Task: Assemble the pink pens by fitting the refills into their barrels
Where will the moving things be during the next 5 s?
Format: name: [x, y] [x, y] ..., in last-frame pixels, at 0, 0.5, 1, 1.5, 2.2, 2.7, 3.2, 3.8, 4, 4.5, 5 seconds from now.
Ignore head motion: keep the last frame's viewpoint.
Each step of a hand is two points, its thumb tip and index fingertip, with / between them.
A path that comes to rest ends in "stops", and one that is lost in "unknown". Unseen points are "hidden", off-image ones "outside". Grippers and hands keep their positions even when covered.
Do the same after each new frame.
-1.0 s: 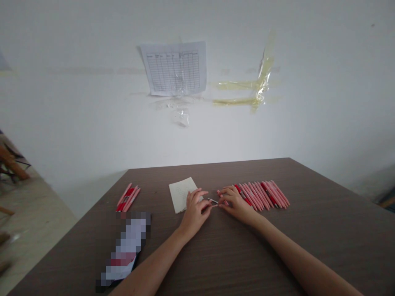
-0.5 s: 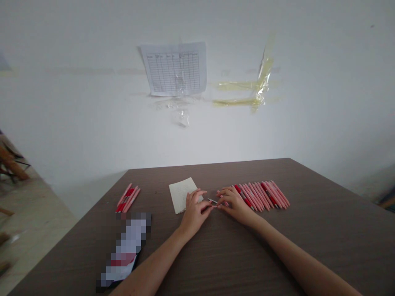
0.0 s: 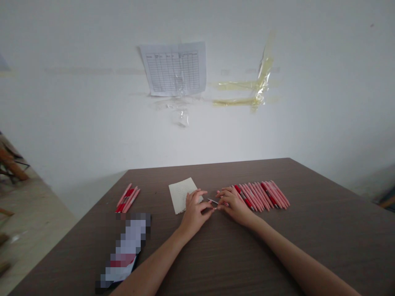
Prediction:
pink pen barrel: [219, 192] [219, 192] [219, 192] [223, 198] [224, 194] [225, 197] [223, 199] [220, 202] [220, 201] [225, 191] [221, 202]
short pink pen tip section: [213, 208] [213, 208] [214, 207] [212, 205] [207, 202] [206, 199] [207, 201] [207, 203] [206, 202] stops
left hand: [212, 208]/[213, 209] [212, 208]/[213, 209] [212, 208]/[212, 208] [209, 206]/[211, 206] [209, 202]/[207, 203] [203, 199]/[203, 200] [206, 201]/[205, 202] [207, 204]/[208, 204] [208, 204]/[208, 203] [209, 203]/[208, 203] [208, 204]/[208, 199]
right hand: [219, 206]/[219, 208] [218, 206]/[218, 208] [218, 203]/[217, 203] [223, 200]/[228, 203] [228, 194]/[229, 197] [231, 194]/[229, 196] [228, 197]/[227, 198] [226, 200]/[224, 201] [225, 199]/[225, 200] [229, 193]/[228, 193] [225, 200]/[225, 202]

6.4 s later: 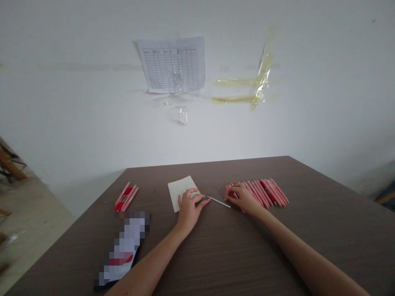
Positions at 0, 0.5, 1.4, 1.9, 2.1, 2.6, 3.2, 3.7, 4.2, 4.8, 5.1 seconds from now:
left hand: [206, 200]/[206, 198] [205, 200]/[206, 199] [207, 201]/[206, 200] [209, 201]/[207, 201] [209, 201]/[206, 201] [208, 202]/[206, 202] [210, 206]/[212, 205] [211, 208]/[212, 206] [211, 208]/[213, 208] [207, 204]/[209, 204] [206, 204]/[209, 204]
right hand: [228, 197]/[229, 197] [227, 195]/[229, 196] [228, 191]/[227, 191] [228, 192]/[227, 192] [229, 194]/[228, 195] [229, 197]/[228, 199] [221, 200]/[220, 203] [218, 202]/[216, 205] [217, 204]/[216, 206] [224, 205]/[224, 203] [226, 202]/[227, 204]

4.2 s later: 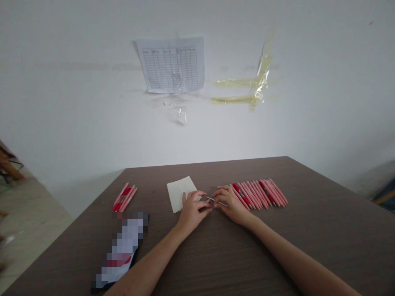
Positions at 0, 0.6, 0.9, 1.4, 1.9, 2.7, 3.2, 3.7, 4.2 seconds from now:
left hand: [210, 209]/[212, 209] [206, 205]/[208, 205] [205, 205]/[207, 205] [206, 204]/[207, 205] [206, 202]/[207, 204] [205, 201]/[203, 203] [206, 201]/[204, 203] stops
right hand: [215, 205]/[214, 207] [223, 206]/[223, 204] [224, 203]/[226, 204] [227, 202]/[226, 204] [227, 200]/[227, 202] [228, 202]/[227, 203] [227, 203]/[226, 204] [226, 199]/[222, 199] [226, 200]/[223, 200]

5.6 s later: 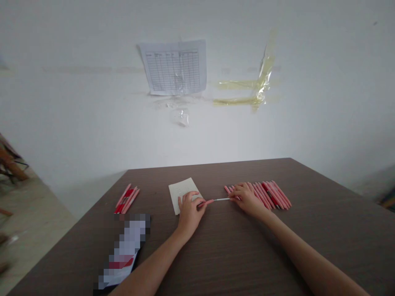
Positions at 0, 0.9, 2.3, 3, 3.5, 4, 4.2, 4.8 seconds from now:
white pen refill: [223, 199] [224, 201] [219, 203] [220, 198] [218, 196] [216, 194] stops
right hand: [232, 197]/[229, 199] [228, 204]/[226, 201] [223, 204]/[222, 205] [233, 195]/[234, 196] [232, 197]/[235, 201] [241, 190]/[240, 190] stops

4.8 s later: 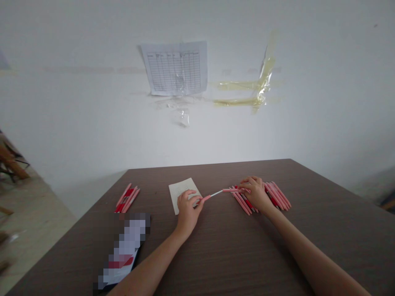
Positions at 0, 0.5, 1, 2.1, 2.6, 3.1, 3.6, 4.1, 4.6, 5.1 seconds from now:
pink pen barrel: [234, 190] [227, 195] [224, 197] [223, 199] stops
right hand: [240, 189]/[237, 188] [234, 193]/[231, 192] [231, 195]/[229, 195] [229, 200]/[229, 197] [228, 198]/[228, 198] [226, 204]/[227, 197] [227, 199]/[228, 200] stops

